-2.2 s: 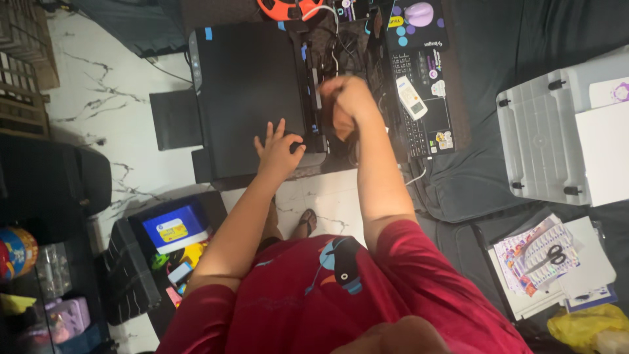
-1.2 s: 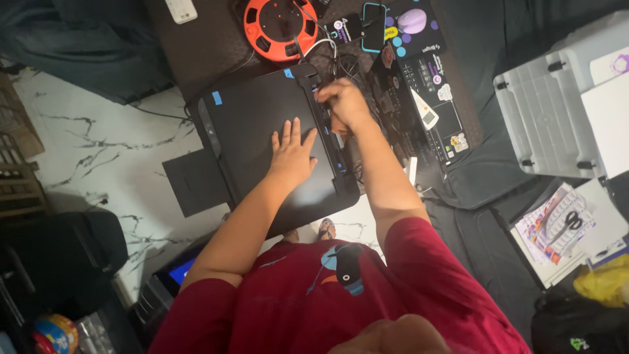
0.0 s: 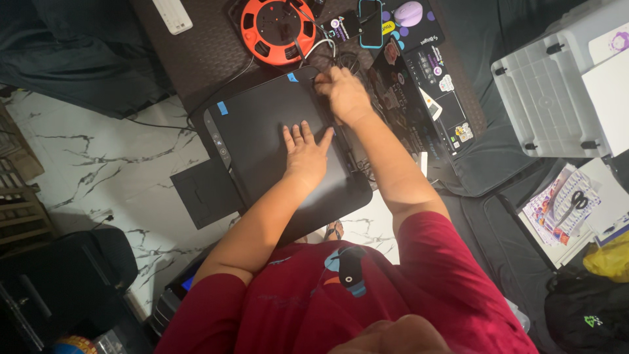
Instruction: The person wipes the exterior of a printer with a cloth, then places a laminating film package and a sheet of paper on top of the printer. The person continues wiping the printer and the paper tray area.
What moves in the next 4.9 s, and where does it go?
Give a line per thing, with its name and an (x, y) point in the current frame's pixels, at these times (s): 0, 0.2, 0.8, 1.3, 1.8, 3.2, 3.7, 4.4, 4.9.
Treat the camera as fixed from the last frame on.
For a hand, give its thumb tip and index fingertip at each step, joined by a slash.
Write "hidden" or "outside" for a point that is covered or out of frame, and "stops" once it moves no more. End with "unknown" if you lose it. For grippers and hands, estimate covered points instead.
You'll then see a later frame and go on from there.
orange-brown cloth: (332, 106) (332, 100) (381, 136) (312, 132) (315, 123) (243, 130) (259, 126) (261, 168) (271, 212)
left hand: (325, 157)/(330, 127) (325, 159)/(329, 129) (353, 156)/(346, 123) (317, 170)/(299, 135) (319, 171)/(301, 135) (308, 176)/(287, 142) (304, 191)/(288, 159) (293, 226)/(291, 202) (278, 232)/(268, 208)
right hand: (332, 98)/(318, 88) (333, 82)/(321, 75) (383, 107)/(380, 94) (313, 98)/(310, 90) (318, 99)/(310, 90) (225, 105)/(219, 108) (243, 102)/(235, 101) (244, 146)/(235, 145) (261, 194)/(252, 188)

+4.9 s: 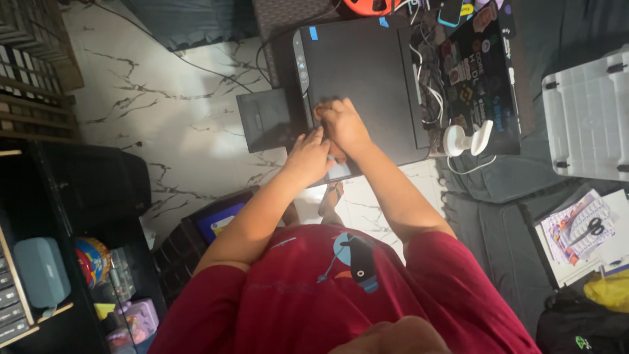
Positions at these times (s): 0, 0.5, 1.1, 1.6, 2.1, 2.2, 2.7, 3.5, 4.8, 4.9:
orange-brown cloth: (332, 141) (358, 101) (369, 126) (355, 172) (351, 178) (345, 175) (369, 179) (395, 148) (357, 80) (355, 81)
left hand: (333, 162)/(328, 138) (336, 176)/(339, 151) (337, 189)/(343, 165) (296, 156)/(289, 130) (302, 151)/(306, 129) (304, 154)/(306, 130) (318, 184)/(315, 158) (331, 186)/(327, 156) (319, 171)/(331, 149) (319, 171)/(331, 150)
right hand: (327, 120)/(321, 112) (342, 128)/(317, 119) (346, 152)/(324, 145) (323, 172)/(313, 158) (316, 178)/(308, 168) (312, 181)/(304, 173) (376, 174)/(370, 162) (395, 139)/(394, 126) (337, 64)/(329, 50) (331, 71)/(323, 56)

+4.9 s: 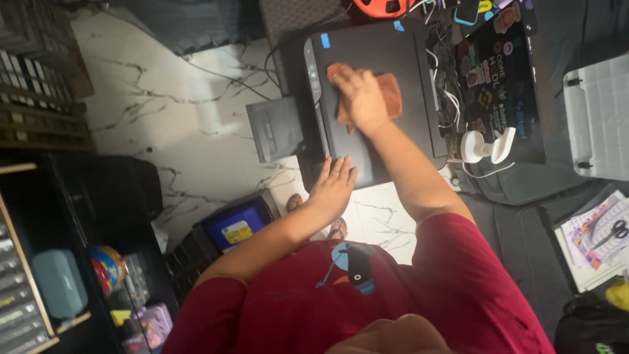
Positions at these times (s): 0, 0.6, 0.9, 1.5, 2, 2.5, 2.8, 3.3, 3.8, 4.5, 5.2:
orange-brown cloth: (378, 96) (419, 177) (421, 175) (372, 181) (358, 187) (312, 200) (295, 220) (306, 172) (290, 184) (368, 88) (294, 118)
left hand: (343, 189)/(354, 167) (339, 196)/(338, 171) (340, 202)/(335, 176) (339, 207)/(331, 181) (342, 207)/(333, 186) (299, 206)/(285, 188) (236, 215)/(231, 197) (237, 173)/(235, 159) (229, 145)/(237, 133) (226, 152)/(235, 141) (275, 144)/(262, 121)
right hand: (354, 86)/(345, 72) (392, 171)/(382, 158) (439, 162)/(444, 152) (399, 162)/(393, 160) (375, 161)/(366, 158) (323, 185)/(314, 183) (292, 206)/(282, 198) (294, 193)/(294, 182) (293, 191)/(273, 180) (338, 93)/(337, 66) (305, 95)/(298, 87)

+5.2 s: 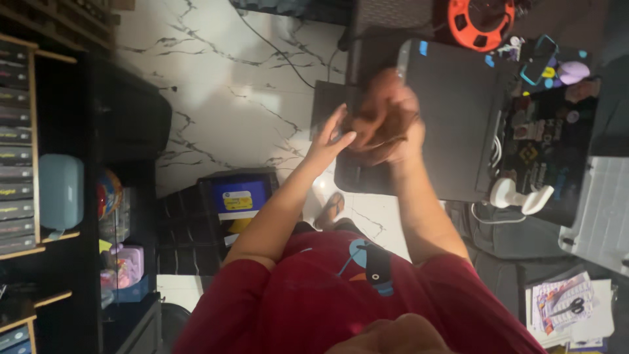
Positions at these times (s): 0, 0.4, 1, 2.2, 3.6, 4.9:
orange-brown cloth: (381, 120) (341, 127) (367, 129) (384, 58) (395, 56) (391, 44)
black printer: (440, 123) (440, 123) (440, 123) (440, 123) (418, 138) (408, 124)
left hand: (349, 136)/(343, 110) (329, 122)/(330, 111) (364, 143)/(369, 127) (380, 45)/(394, 52) (397, 37)/(401, 51) (389, 26)/(394, 39)
right hand: (403, 104)/(397, 94) (374, 111)/(377, 99) (407, 114)/(410, 101) (404, 121)/(411, 103) (478, 210)/(469, 200) (470, 194)/(463, 188)

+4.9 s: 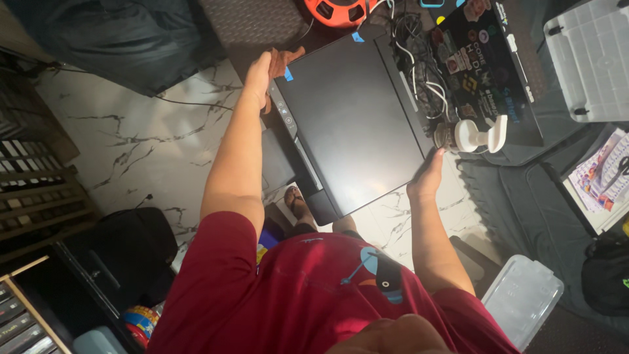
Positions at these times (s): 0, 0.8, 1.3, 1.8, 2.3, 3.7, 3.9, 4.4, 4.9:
orange-brown cloth: (281, 65) (292, 42) (319, 42) (358, 59) (321, 37) (401, 33) (376, 78) (376, 64) (377, 75)
black printer: (346, 123) (344, 123) (350, 111) stops
left hand: (267, 53)/(280, 58) (337, 49)/(326, 27) (364, 28)/(355, 17) (369, 114)/(337, 83) (363, 126)/(319, 99) (364, 117)/(333, 78) stops
right hand: (441, 150)/(434, 140) (441, 143)/(422, 136) (429, 132)/(418, 123) (346, 82)/(353, 44) (317, 33)/(325, 30) (400, 31)/(393, 31) (364, 102)/(358, 78) (378, 60)/(375, 48) (378, 72)/(363, 85)

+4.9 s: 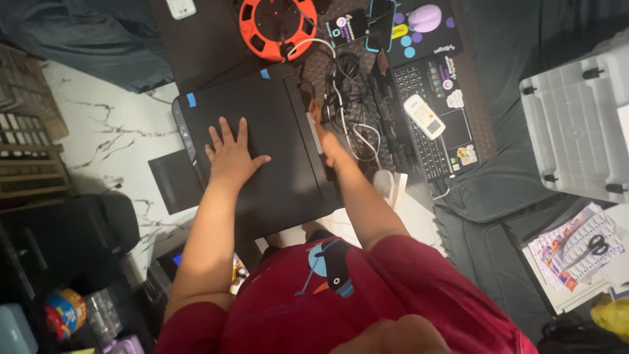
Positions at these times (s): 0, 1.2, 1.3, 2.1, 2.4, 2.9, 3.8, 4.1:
orange-brown cloth: (316, 120) (357, 155) (331, 178) (352, 191) (285, 218) (270, 223) (301, 236) (261, 233)
left hand: (269, 160)/(241, 119) (286, 187)/(264, 146) (294, 210)/(279, 167) (294, 205)/(280, 163) (296, 204)/(283, 161) (290, 204)/(278, 161) (271, 200)/(267, 171) (261, 216)/(256, 188)
right hand: (314, 118)/(305, 128) (354, 161)/(351, 154) (345, 174)/(351, 163) (354, 187)/(359, 178) (316, 206)/(297, 192) (298, 207)/(284, 194) (295, 231)/(287, 215) (266, 235)/(263, 213)

